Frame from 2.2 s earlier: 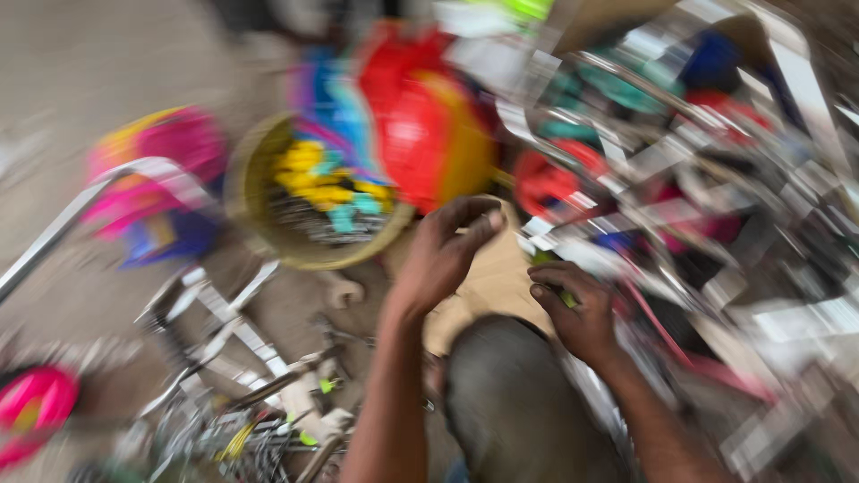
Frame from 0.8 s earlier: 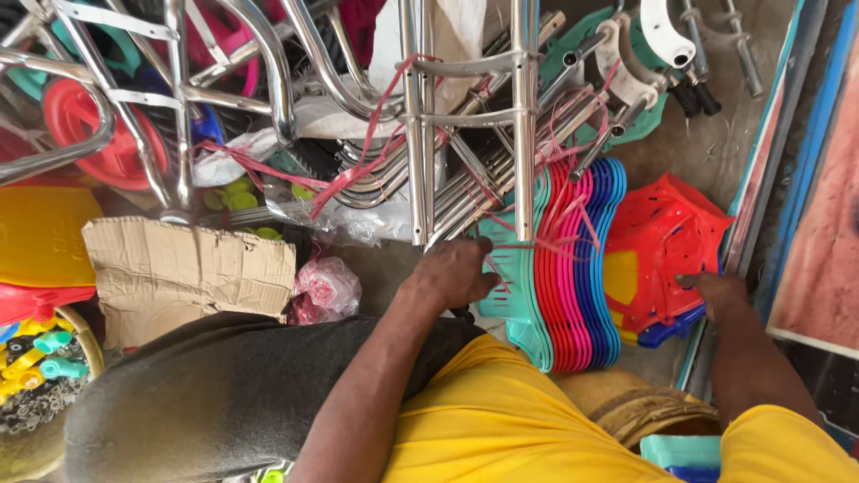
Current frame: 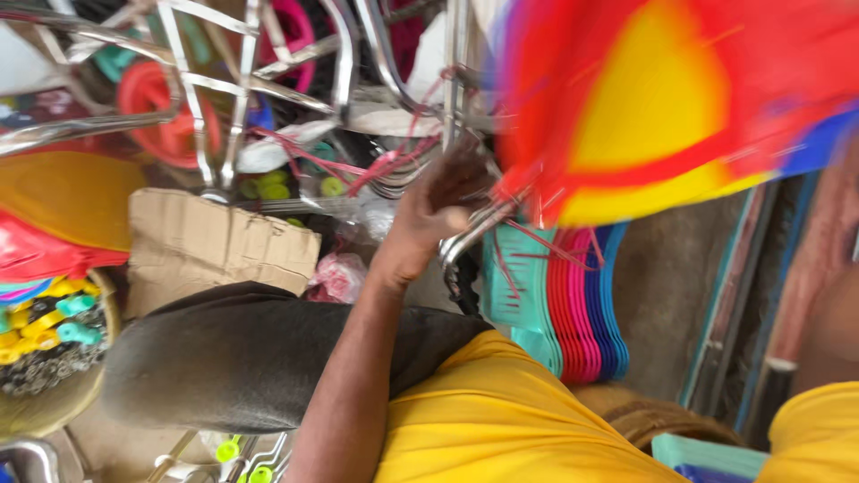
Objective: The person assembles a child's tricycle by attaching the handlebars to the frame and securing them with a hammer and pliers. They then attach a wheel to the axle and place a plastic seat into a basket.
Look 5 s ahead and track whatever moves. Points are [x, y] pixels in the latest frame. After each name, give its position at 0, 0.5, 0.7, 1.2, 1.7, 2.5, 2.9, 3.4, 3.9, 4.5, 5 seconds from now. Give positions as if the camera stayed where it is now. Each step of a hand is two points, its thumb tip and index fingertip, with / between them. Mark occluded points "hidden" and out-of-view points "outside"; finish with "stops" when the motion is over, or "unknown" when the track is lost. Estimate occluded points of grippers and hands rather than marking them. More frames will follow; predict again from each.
stack of red and blue plastic seats: [556, 193] [437, 170] [433, 183] [414, 171] [423, 185] [418, 173] [430, 161] [415, 143] [331, 193] [9, 20] hidden
teal and grey plastic seat: [707, 459] hidden hidden hidden hidden [749, 228] [605, 16] [579, 80] [431, 164] [250, 177] [60, 292]
left hand: [473, 228]/[469, 165] [334, 269]/[311, 191] [360, 260]/[349, 225] [359, 232]/[353, 209] [371, 241]/[365, 223] [348, 239]/[339, 223] [338, 239]/[320, 224] [337, 230]/[321, 221] [351, 234]/[333, 227] [233, 325]/[183, 291] [50, 446]/[64, 421]

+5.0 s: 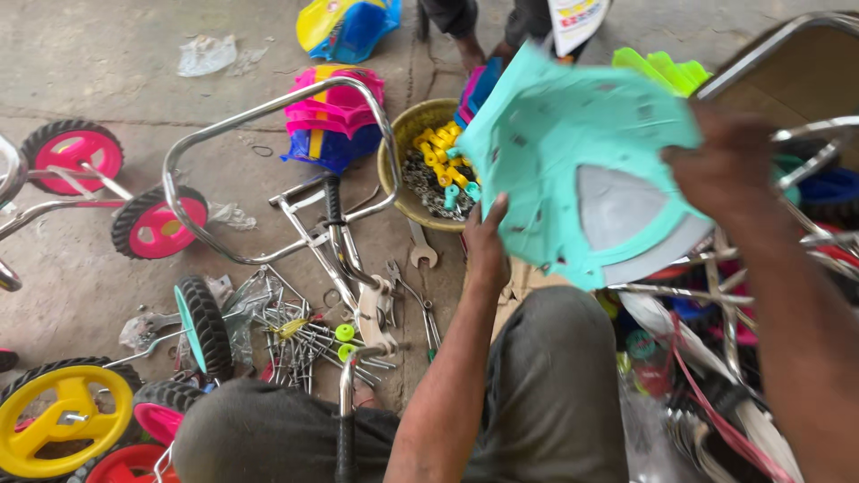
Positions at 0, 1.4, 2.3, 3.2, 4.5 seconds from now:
teal and grey plastic seat: [591, 174] [426, 146] stops
chrome tricycle frame with handlebars: [356, 288] [356, 288] [356, 296] [328, 294] [349, 278]
left hand: [500, 201]/[492, 193] [323, 307]/[328, 313] [354, 285]/[379, 284] [323, 287]/[345, 294] [345, 273]/[364, 279]
right hand: [666, 157]/[683, 126] [413, 221]/[410, 197] [366, 299]/[364, 295] [374, 274]/[375, 265] [420, 316]/[421, 275]

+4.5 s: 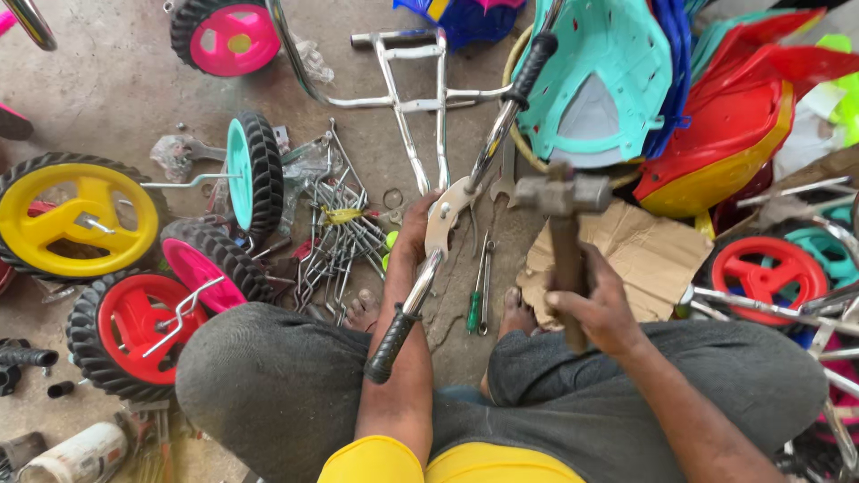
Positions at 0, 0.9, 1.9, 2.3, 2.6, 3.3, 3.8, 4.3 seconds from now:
hammer with wooden handle: [565, 235] [491, 222] [488, 219] [481, 225] [491, 222] [488, 255] [504, 238] [469, 192]
left hand: [439, 193]/[455, 206] [436, 189]/[457, 201] [436, 189]/[459, 200] [439, 188]/[460, 198] [445, 191]/[464, 194] [457, 202]/[468, 201] [456, 205]/[466, 203] [448, 201]/[463, 207]
right hand: [546, 294]/[556, 243] [491, 263]/[496, 204] [493, 259]/[497, 208] [493, 261]/[497, 218] [496, 260]/[503, 212] [484, 283]/[482, 270] [494, 268]/[496, 251] [485, 227]/[487, 180]

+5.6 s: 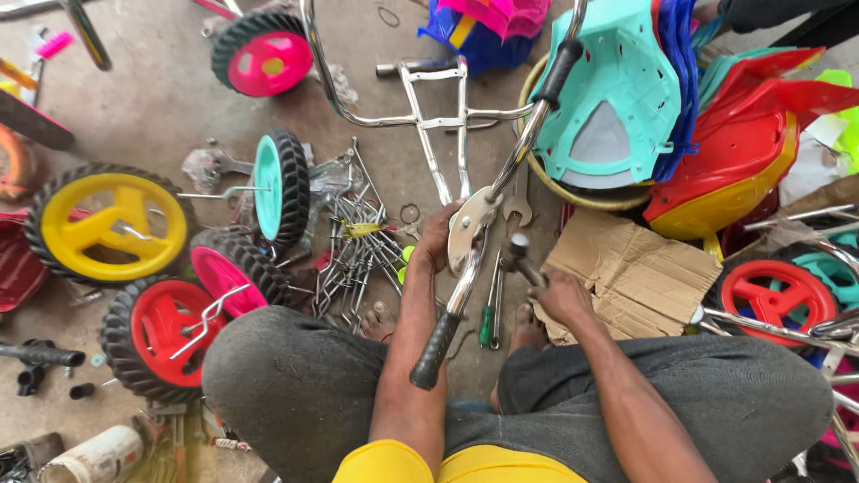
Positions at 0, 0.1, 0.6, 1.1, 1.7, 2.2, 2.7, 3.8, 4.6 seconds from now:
chrome tricycle frame with handlebars: [466, 217] [464, 212] [451, 223] [436, 159] [532, 198] [534, 164] [542, 146] [553, 143] [569, 119]
hammer with wooden handle: [528, 266] [538, 262] [560, 294] stops
left hand: [460, 201]/[475, 205] [457, 196]/[474, 203] [418, 200]/[452, 212] [419, 241]/[378, 182] [490, 187]/[494, 192] [511, 154]/[508, 174] [515, 122]/[508, 118] [563, 89]/[538, 77] [566, 83]/[544, 83]
right hand: [528, 284]/[542, 270] [531, 269]/[542, 261] [481, 199]/[468, 172] [513, 151]/[504, 151] [647, 135]/[594, 145] [640, 163]/[594, 128] [658, 136]/[628, 91] [594, 77]/[569, 71] [600, 80]/[571, 72]

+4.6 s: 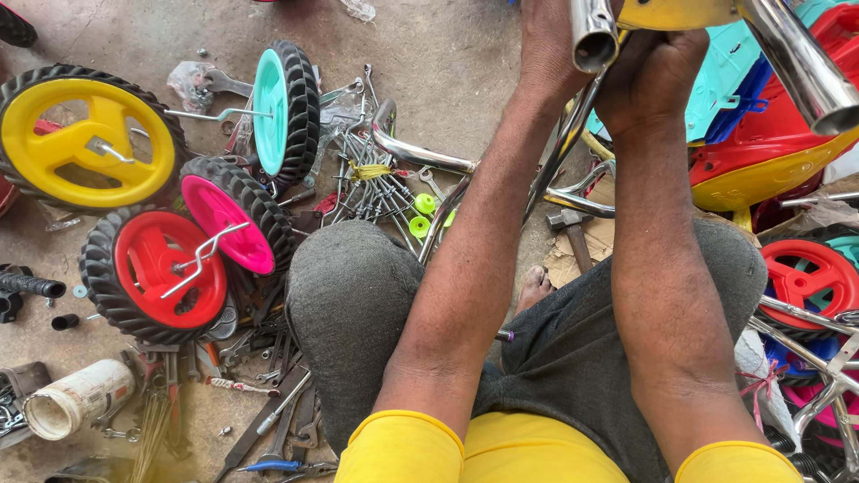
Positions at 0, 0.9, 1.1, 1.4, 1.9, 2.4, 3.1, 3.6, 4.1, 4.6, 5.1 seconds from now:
chrome tricycle frame with handlebars: [617, 47] [592, 57] [572, 97] [534, 53] [479, 112] [475, 119] [465, 136] [471, 135] [454, 141] [460, 128] [420, 149]
metal pliers: hidden hidden hidden hidden hidden [505, 281] [505, 72] [504, 92] [503, 110] [502, 126] [463, 117]
left hand: [619, 5]/[593, 3] [575, 24]/[560, 28] [549, 67]/[544, 44] [509, 27]/[508, 33] [442, 79]/[455, 100] [435, 83]/[447, 104] [423, 111]/[437, 120] [425, 113]/[439, 128] [416, 119]/[421, 130] [401, 116]/[415, 120] [376, 122]/[402, 113]
right hand: outside [590, 205]/[580, 199] [592, 222]/[580, 218] [484, 265]/[476, 251] [458, 221]/[458, 202] [510, 295]/[500, 264] [512, 140]/[510, 119] [528, 137]/[528, 121] [543, 132]/[544, 118] [536, 125]/[537, 114] [532, 131]/[526, 119]

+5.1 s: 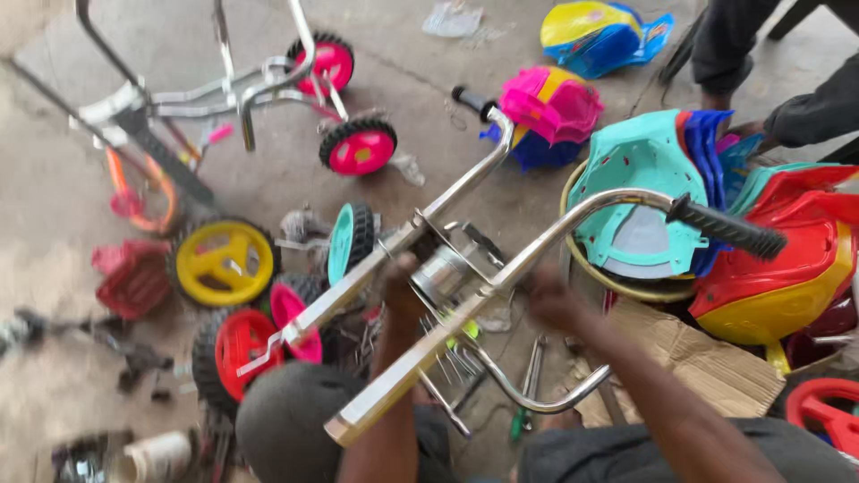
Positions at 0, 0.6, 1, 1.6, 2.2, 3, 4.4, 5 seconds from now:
chrome tricycle frame with handlebars: [443, 275] [471, 257] [581, 236] [638, 242] [640, 246] [647, 244] [603, 300] [642, 270]
metal pliers: [490, 252] [575, 254] [637, 281] [741, 328] [758, 242] [754, 258] [751, 164] outside
left hand: [410, 254]/[431, 248] [431, 256]/[447, 261] [552, 211]/[560, 222] [616, 205]/[615, 216] [631, 220]/[602, 202] [629, 231]/[610, 184] [573, 299]/[558, 253] [618, 244]/[605, 208]
right hand: [543, 265]/[538, 255] [552, 279]/[558, 265] [601, 292]/[605, 280] [729, 355]/[736, 335] [691, 287]/[722, 255] [689, 277]/[738, 262] [747, 250]/[730, 238] [806, 296]/[838, 265]

